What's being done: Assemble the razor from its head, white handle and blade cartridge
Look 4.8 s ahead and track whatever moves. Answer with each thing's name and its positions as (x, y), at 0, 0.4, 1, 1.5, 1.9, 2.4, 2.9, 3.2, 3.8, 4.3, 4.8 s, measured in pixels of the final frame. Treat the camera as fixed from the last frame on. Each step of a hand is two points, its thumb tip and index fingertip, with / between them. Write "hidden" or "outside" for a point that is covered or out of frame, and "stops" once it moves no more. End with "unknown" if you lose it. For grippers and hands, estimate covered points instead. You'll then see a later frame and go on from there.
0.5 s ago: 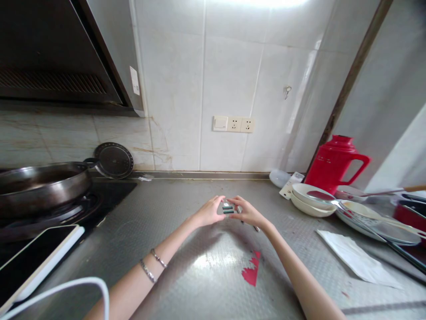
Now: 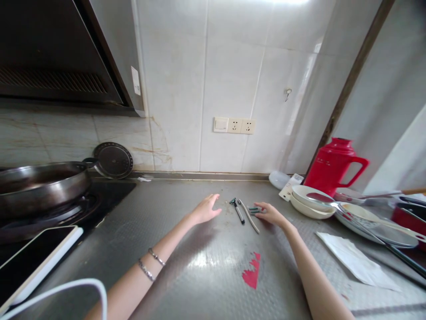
razor with white and black handle: (238, 211) (238, 211) (238, 211) (238, 211) (238, 211) (238, 211) (238, 211) (238, 211) (238, 211) (228, 205) (202, 206)
left hand: (221, 210)/(221, 197) (220, 211)/(220, 198) (191, 198)/(190, 204) (175, 209)/(173, 215) (177, 212)/(175, 216) (177, 212)/(175, 216) (177, 212)/(175, 216) (177, 212)/(175, 217) (177, 212)/(175, 217) (185, 206)/(182, 213) (206, 202)/(199, 212)
right hand: (256, 213)/(254, 204) (257, 215)/(254, 204) (237, 198)/(240, 207) (212, 211)/(215, 216) (212, 211)/(215, 215) (212, 210)/(214, 215) (213, 207)/(216, 213) (240, 201)/(244, 211) (241, 218)/(242, 219) (229, 210)/(232, 216) (204, 214)/(205, 212)

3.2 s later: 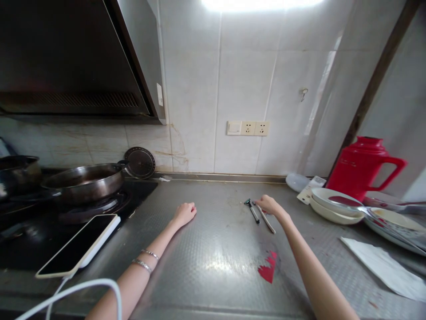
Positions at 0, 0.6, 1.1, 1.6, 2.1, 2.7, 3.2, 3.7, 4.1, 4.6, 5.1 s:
white toothbrush: (264, 217) (264, 217) (264, 217) (264, 217) (264, 217) (263, 215) (236, 214) (221, 213) stops
razor with white and black handle: (253, 211) (254, 211) (243, 204) (218, 203) (207, 209) stops
left hand: (195, 208)/(193, 213) (195, 208)/(193, 213) (202, 203)/(200, 209) (222, 200)/(216, 209) (209, 204)/(207, 208) (211, 206)/(206, 208) (210, 210)/(207, 213) (212, 211)/(208, 214) (213, 208)/(207, 214) (204, 196)/(202, 201) (205, 195)/(203, 200)
right hand: (255, 200)/(259, 210) (257, 217)/(257, 219) (244, 209)/(247, 214) (220, 210)/(221, 209) (239, 207)/(240, 211) (265, 218)/(268, 223) (236, 216)/(238, 221) (220, 215)/(223, 217) (229, 210)/(231, 213) (278, 217)/(267, 204) (276, 216)/(266, 203)

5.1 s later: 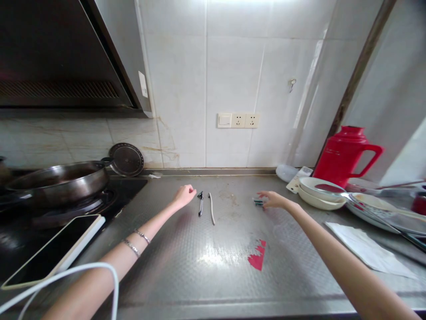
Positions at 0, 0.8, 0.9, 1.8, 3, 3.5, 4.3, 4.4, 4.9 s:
razor with white and black handle: (201, 204) (201, 204) (201, 204) (201, 204) (201, 204) (201, 204) (194, 194) (193, 193) (195, 196)
teal blade cartridge in clear case: (259, 202) (224, 200) (223, 200) (220, 202) stops
left hand: (196, 190)/(193, 195) (225, 209)/(221, 197) (224, 209)/(221, 198) (223, 209)/(217, 201) (190, 200)/(190, 203) (196, 196)/(192, 200) (198, 189)/(199, 191) (197, 187)/(198, 190) (198, 188)/(199, 194)
right hand: (266, 206)/(256, 195) (233, 206)/(222, 189) (232, 206)/(221, 189) (241, 195)/(238, 190) (244, 197)/(246, 204) stops

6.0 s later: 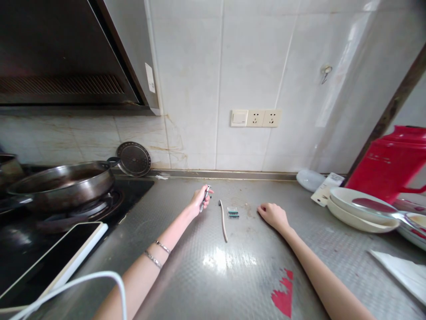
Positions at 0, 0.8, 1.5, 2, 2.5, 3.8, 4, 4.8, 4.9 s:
white toothbrush: (223, 220) (223, 219) (235, 186) (249, 167) (239, 175) (240, 176) (236, 177) (239, 176) (243, 178)
razor with white and black handle: (205, 198) (212, 193) (210, 189) (212, 185) (216, 189) stops
left hand: (208, 187)/(212, 193) (220, 188)/(215, 187) (219, 189)/(212, 184) (221, 188)/(214, 184) (225, 191)/(218, 186) stops
right hand: (260, 207)/(264, 216) (220, 224)/(228, 229) (239, 192)/(237, 201) (255, 173)/(248, 170) (248, 177)/(242, 175) (248, 178)/(243, 175) (247, 178)/(241, 174) (248, 179)/(242, 175) (250, 179)/(244, 175)

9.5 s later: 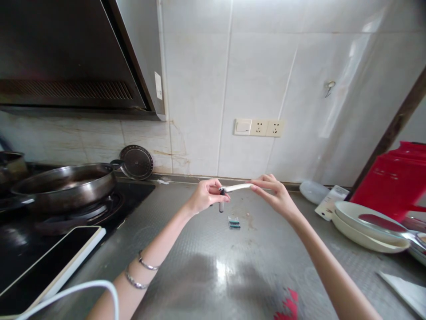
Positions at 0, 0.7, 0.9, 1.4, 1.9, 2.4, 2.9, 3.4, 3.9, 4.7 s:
white toothbrush: (244, 186) (257, 169) (252, 172) (239, 180) (236, 185) (233, 188) (230, 194) (225, 201) (235, 196) (225, 196)
razor with white and black handle: (222, 199) (220, 201) (214, 197) (214, 199) (214, 194) (211, 189) (213, 189) (215, 189) (218, 189) (214, 185)
left hand: (231, 201)/(222, 194) (229, 194)/(223, 192) (223, 187)/(220, 188) (220, 186)/(225, 192) (221, 187)/(221, 188) (217, 185)/(218, 191) (220, 185)/(222, 190) (217, 185)/(224, 189) (220, 186)/(226, 189) (216, 182)/(221, 187)
right hand: (254, 188)/(247, 184) (261, 180)/(254, 183) (251, 184)/(246, 183) (244, 188)/(236, 182) (238, 190)/(233, 179) (233, 194)/(230, 182) (229, 200)/(230, 186) (226, 206)/(229, 192) (231, 203)/(236, 189) (225, 205)/(228, 187)

